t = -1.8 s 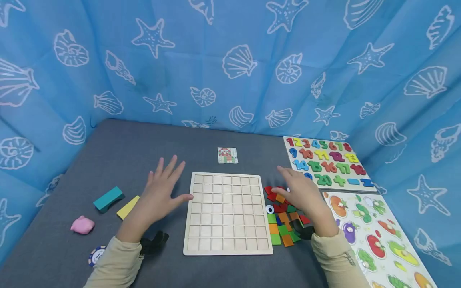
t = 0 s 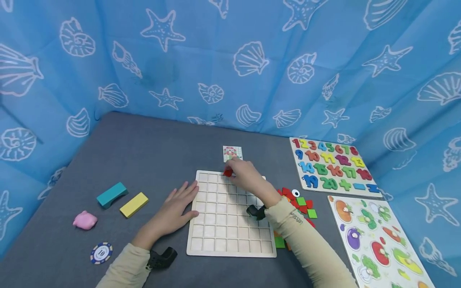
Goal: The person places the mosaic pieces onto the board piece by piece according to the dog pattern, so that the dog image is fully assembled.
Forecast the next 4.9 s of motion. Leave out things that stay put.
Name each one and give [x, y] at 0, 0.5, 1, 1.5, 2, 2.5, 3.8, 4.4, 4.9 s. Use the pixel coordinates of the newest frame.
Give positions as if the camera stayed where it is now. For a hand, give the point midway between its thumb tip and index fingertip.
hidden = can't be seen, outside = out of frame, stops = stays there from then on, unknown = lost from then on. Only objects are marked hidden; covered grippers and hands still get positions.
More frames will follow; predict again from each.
red quarter-circle tile: [228, 172] [213, 177] stops
orange square tile: [285, 200] [285, 200] [285, 200] [285, 200] [285, 198] [281, 192] [223, 178] stops
right hand: [232, 175] [216, 178] [216, 178] [228, 176] [288, 200] [281, 194] [276, 183] [283, 187] [278, 182]

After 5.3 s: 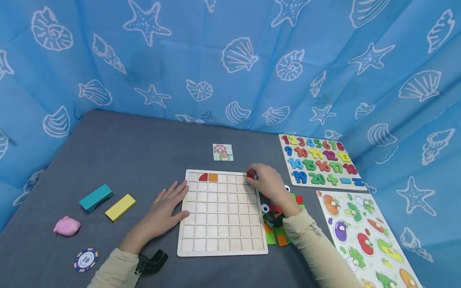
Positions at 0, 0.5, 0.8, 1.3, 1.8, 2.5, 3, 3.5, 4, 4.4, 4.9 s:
red quarter-circle tile: [251, 174] [222, 175] stops
red quarter-circle tile: hidden hidden hidden [267, 195] [267, 196] [265, 191] [203, 180] [193, 185] stops
right hand: [250, 177] [222, 178] [224, 177] [267, 182] [272, 196] [267, 193] [207, 184] [195, 188] [254, 185] [294, 197] [293, 197]

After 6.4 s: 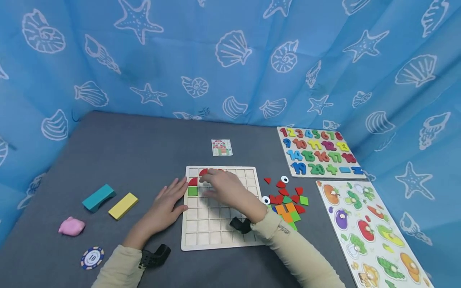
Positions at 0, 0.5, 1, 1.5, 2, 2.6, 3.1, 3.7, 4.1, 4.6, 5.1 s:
red quarter-circle tile: [274, 199] [275, 198] [274, 193] [273, 192] [234, 189] [191, 200] stops
round white eye tile: [266, 200] [266, 200] [266, 200] [266, 200] [266, 200] [266, 200] [266, 200] [266, 200] [265, 195] [247, 183] [206, 180]
right hand: [207, 189] [275, 197] [273, 195] [274, 195] [236, 192] [195, 201] [211, 192] [276, 192] [268, 195] [249, 184] [209, 180]

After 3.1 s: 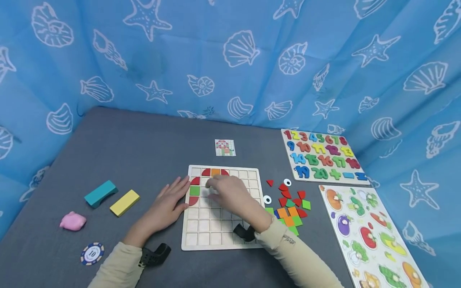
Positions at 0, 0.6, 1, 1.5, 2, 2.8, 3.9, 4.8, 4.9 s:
round white eye tile: [267, 199] [267, 199] [267, 197] [250, 184] [208, 180] stops
small red triangle tile: [270, 182] [270, 182] [270, 182] [270, 182] [270, 182] [270, 182] [270, 181] [252, 180] [252, 179]
right hand: [214, 193] [278, 195] [270, 198] [251, 186] [212, 180] [231, 179] [271, 182] [253, 182] [253, 182]

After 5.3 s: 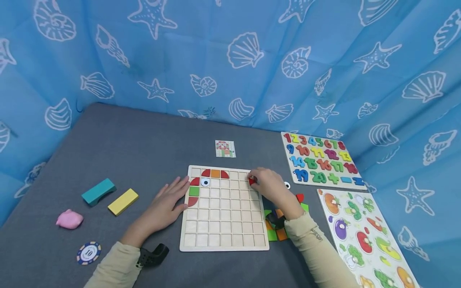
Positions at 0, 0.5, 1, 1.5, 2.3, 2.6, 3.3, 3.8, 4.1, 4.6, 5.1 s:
small red triangle tile: [252, 181] [243, 178] [214, 182] stops
round white eye tile: [287, 186] [287, 186] [287, 186] [287, 186] [287, 179] [287, 177] [273, 175] [228, 181] stops
right hand: [253, 183] [245, 181] [218, 183] [220, 183] [260, 169] [287, 179] [274, 177] [230, 184] [226, 183] [231, 183] [283, 189]

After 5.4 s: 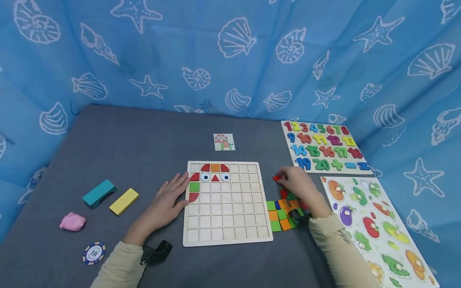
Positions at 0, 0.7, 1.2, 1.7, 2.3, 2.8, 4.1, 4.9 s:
red quarter-circle tile: [277, 178] [268, 174] [213, 184] [206, 183] [205, 187] stops
red quarter-circle tile: hidden hidden [286, 187] [286, 187] [286, 187] [286, 186] [207, 196] [206, 197]
right hand: [281, 179] [268, 176] [216, 185] [208, 185] [212, 187] [285, 182] [212, 198] [232, 190]

